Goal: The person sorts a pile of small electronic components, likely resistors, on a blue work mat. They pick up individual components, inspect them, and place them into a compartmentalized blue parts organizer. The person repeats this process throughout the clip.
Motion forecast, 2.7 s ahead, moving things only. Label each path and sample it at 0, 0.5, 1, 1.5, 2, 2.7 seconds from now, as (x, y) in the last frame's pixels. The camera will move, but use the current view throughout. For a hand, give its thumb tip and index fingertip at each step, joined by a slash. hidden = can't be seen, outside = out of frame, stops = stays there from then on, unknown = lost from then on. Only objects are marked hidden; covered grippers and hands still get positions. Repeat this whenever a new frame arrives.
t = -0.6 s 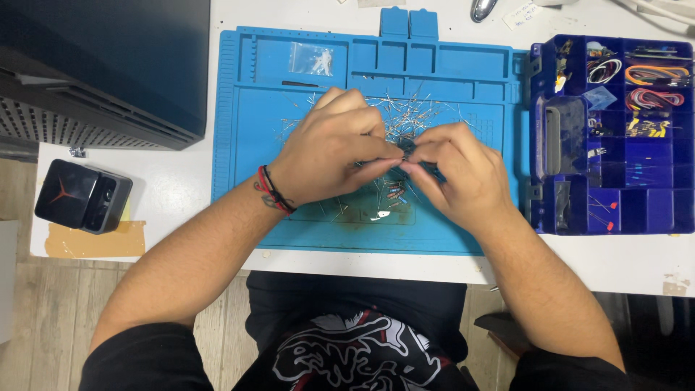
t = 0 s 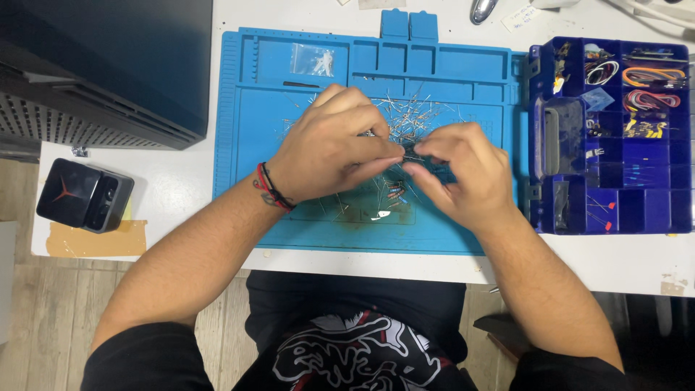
small blue resistor: (406, 159) (406, 158) (412, 172) (658, 170) hidden hidden
left hand: (398, 157)/(391, 158) (402, 156)/(397, 155) (415, 172)/(410, 167) (406, 152)/(391, 148) (367, 109)/(356, 116) (324, 107)/(327, 104)
right hand: (409, 162)/(417, 154) (413, 158)/(413, 158) (410, 179)/(418, 179) (667, 175)/(667, 174) (544, 186)/(543, 176) (361, 174)/(342, 164)

